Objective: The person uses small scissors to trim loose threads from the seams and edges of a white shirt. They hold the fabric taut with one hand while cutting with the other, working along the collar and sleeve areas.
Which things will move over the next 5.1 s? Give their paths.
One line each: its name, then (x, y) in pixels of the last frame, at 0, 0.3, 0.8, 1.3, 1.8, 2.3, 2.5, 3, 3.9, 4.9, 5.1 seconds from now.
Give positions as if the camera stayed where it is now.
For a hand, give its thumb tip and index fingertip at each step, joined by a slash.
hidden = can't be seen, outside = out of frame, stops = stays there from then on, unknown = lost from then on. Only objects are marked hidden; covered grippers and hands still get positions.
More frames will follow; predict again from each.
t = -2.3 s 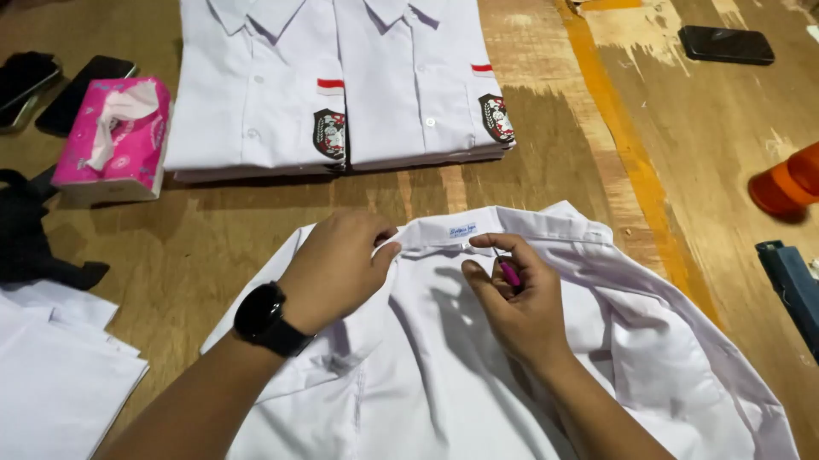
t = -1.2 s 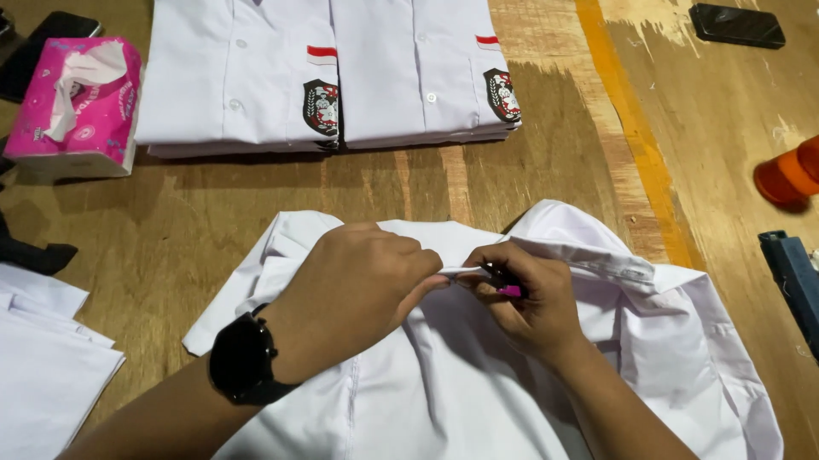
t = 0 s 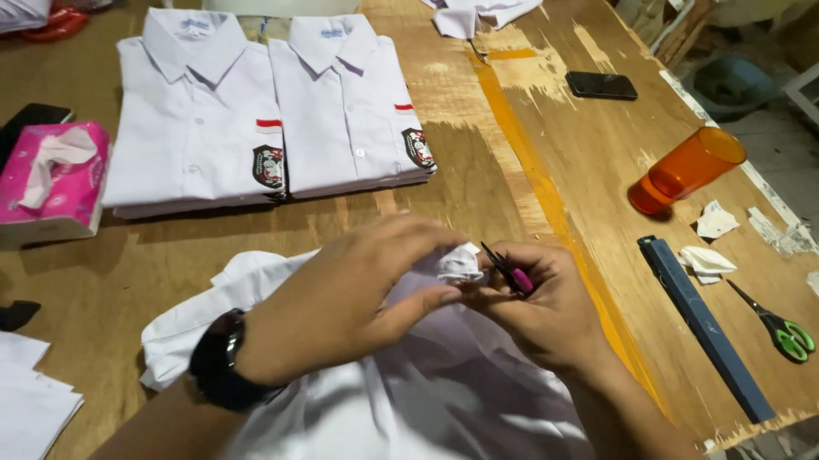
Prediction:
white shirt with flag patch and badge: (409, 371) (414, 357) (395, 345) (403, 336) (388, 342) stops
small black and pink thread snips: (513, 275) (561, 262) (530, 285) (544, 285) (524, 309) (527, 311) (526, 310) (521, 306) (517, 307) (508, 302) (509, 303)
left hand: (458, 294)/(464, 246) (482, 277)/(461, 286) (475, 258)/(466, 282) (481, 268)/(479, 290) (490, 290)/(472, 319) (491, 291)/(480, 321) (492, 291)/(483, 321) (491, 284)/(483, 316) stops
right hand: (458, 297)/(465, 282) (498, 288)/(497, 266) (503, 274)/(498, 272) (543, 298)/(530, 263) (507, 332)/(515, 278) (509, 334)/(523, 282) (510, 327)/(521, 279) (505, 323)/(516, 277) (509, 322)/(503, 284) (499, 304)/(499, 280) (501, 307)/(502, 282)

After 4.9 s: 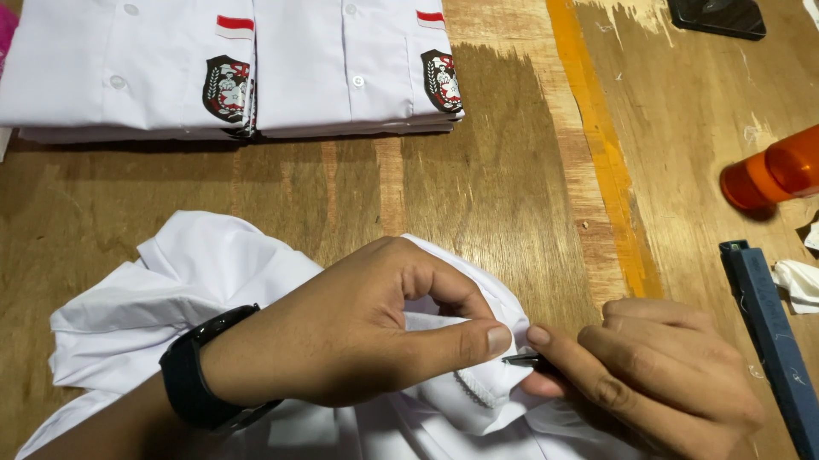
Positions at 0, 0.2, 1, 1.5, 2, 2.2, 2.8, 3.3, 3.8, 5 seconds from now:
white shirt with flag patch and badge: (346, 411) (347, 411) (358, 427) (389, 436) (379, 425) (381, 425) (376, 422) (397, 434) (392, 436) (379, 434)
small black and pink thread snips: (537, 362) (539, 361) (614, 350) (683, 200) (608, 349) (591, 351) (575, 374) (586, 344) (583, 352) (578, 319)
left hand: (511, 337)/(486, 372) (514, 337)/(492, 373) (524, 332)/(477, 372) (525, 338)/(500, 360) (533, 366)/(506, 351) (531, 375)/(519, 362) (512, 385)/(494, 378) (499, 330)/(484, 352) (488, 337)/(466, 356) (514, 368)/(476, 357)
right hand: (523, 360)/(528, 322) (523, 362)/(532, 325) (502, 354)/(519, 332) (636, 187)/(657, 165) (535, 353)/(528, 342) (536, 348)/(529, 350) (524, 349)/(520, 348) (569, 415)/(502, 324) (612, 372)/(503, 343) (563, 382)/(519, 319)

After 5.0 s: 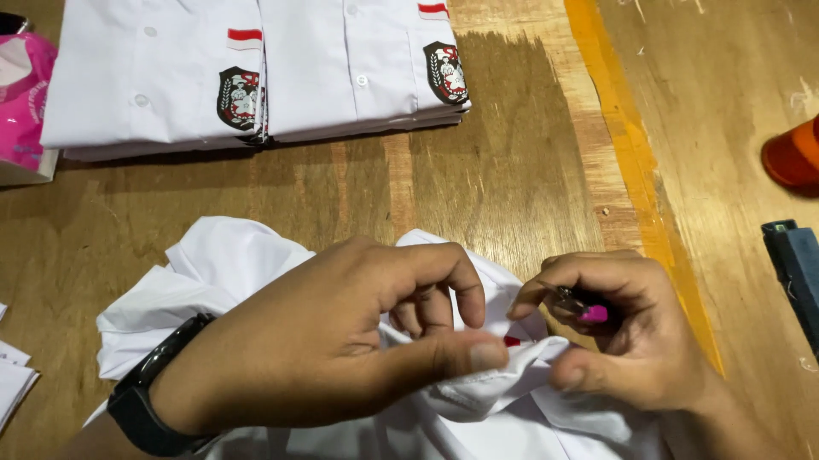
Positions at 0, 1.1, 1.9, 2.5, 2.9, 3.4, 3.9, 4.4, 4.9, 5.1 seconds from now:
white shirt with flag patch and badge: (377, 422) (376, 420) (381, 429) (392, 412) (368, 418) stops
small black and pink thread snips: (582, 307) (580, 351) (591, 322) (581, 330) (570, 389) (563, 357) stops
left hand: (502, 356)/(473, 346) (504, 372)/(491, 377) (500, 348)/(491, 361) (503, 322)/(490, 342) (501, 327)/(497, 343) stops
right hand: (562, 372)/(524, 309) (522, 357)/(526, 343) (585, 351)/(540, 311) (554, 356)/(538, 313) (530, 399)/(526, 363) (524, 370)/(520, 334) (524, 368)/(520, 332) (526, 370)/(514, 323) stops

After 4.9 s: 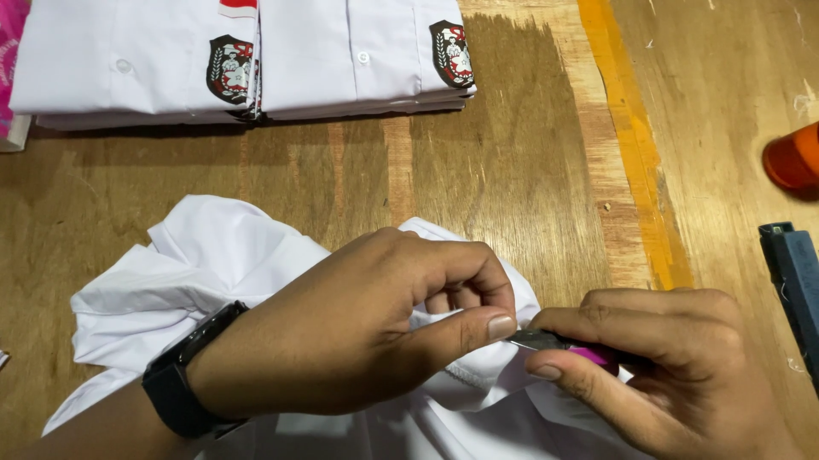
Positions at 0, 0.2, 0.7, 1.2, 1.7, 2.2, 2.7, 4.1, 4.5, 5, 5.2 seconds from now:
white shirt with flag patch and badge: (365, 411) (365, 411) (381, 409) (379, 409) (345, 381) (354, 375) (355, 377) outside outside outside outside
small black and pink thread snips: (569, 346) (569, 346) (594, 276) (600, 253) (716, 414) (578, 396) (725, 249) outside outside outside outside
left hand: (511, 324)/(506, 336) (513, 322)/(505, 334) (535, 309)/(533, 308) (540, 309)/(552, 282) (478, 320)/(479, 273) (486, 286)/(484, 254) (502, 340)/(508, 289) outside outside outside outside
right hand: (529, 363)/(519, 316) (529, 362)/(517, 317) (540, 315)/(526, 284) (576, 282)/(555, 273) (575, 369)/(563, 353) (521, 358)/(506, 326) (655, 257)/(643, 255) outside outside outside outside

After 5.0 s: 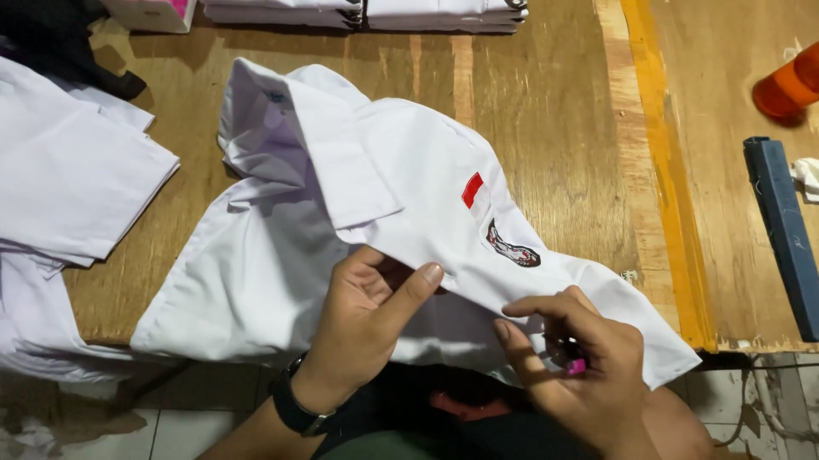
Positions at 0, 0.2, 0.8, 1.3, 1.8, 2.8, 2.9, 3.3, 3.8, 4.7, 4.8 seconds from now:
white shirt with flag patch and badge: (377, 236) (372, 232) (370, 237) (373, 230) (368, 227) (366, 224) (366, 223) (368, 221) (369, 223) (397, 220) (392, 225)
small black and pink thread snips: (569, 358) (536, 332) (532, 292) (533, 282) (547, 279) (515, 301) (515, 299) (512, 298) (524, 296) (804, 265) (772, 286)
left hand: (438, 266)/(444, 253) (445, 276)/(446, 267) (441, 274)/(440, 283) (471, 294)/(462, 264) (472, 290)/(467, 268) (468, 284)/(467, 279) (468, 284)/(467, 279) (468, 284)/(467, 279) (467, 281)/(468, 280) (434, 270)/(433, 253) (410, 270)/(405, 247)
right hand: (501, 328)/(507, 314) (467, 294)/(475, 277) (471, 283)/(474, 285) (477, 279)/(475, 280) (495, 271)/(494, 279) (499, 310)/(498, 282) (496, 307)/(499, 280) (494, 306)/(498, 279) (512, 303)/(506, 276) (790, 240)/(767, 269) (787, 304)/(776, 344)

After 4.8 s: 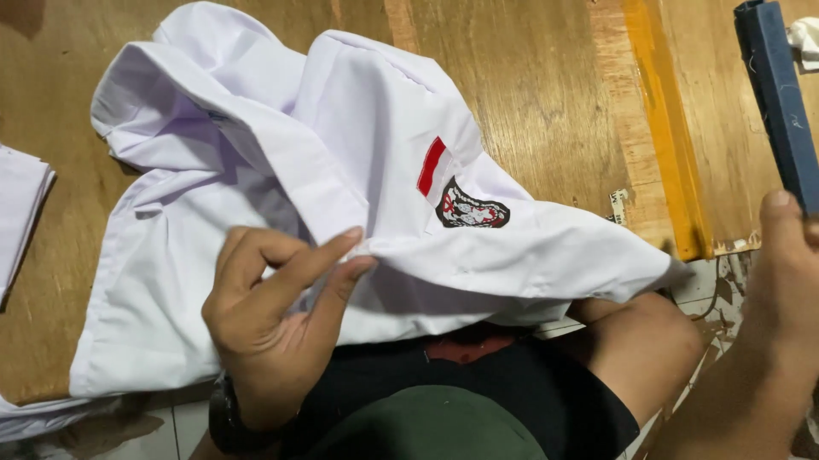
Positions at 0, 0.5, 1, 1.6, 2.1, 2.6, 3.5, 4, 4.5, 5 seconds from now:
white shirt with flag patch and badge: (326, 204) (335, 220) (333, 226) (336, 231) (333, 230) (335, 228) (332, 224) stops
small black and pink thread snips: (774, 182) (587, 361) (539, 363) (562, 365) (558, 367) (586, 325) (593, 291) (614, 343) (585, 348) (581, 346)
left hand: (363, 253)/(348, 230) (457, 298)/(466, 304) (465, 317)/(476, 334) (479, 330)/(499, 329) (475, 320)/(490, 344) (494, 340)/(445, 346) (525, 302)/(524, 300) (521, 303)/(523, 299) (521, 306)/(526, 306) (512, 309)/(520, 312)
right hand: (784, 194)/(771, 238) (521, 327)/(526, 316) (509, 334)/(500, 309) (494, 327)/(503, 311) (524, 323)/(519, 318) (537, 321)/(533, 320) (545, 290)/(542, 296) (603, 347)/(592, 307) (566, 347)/(561, 320) (556, 346)/(552, 323)

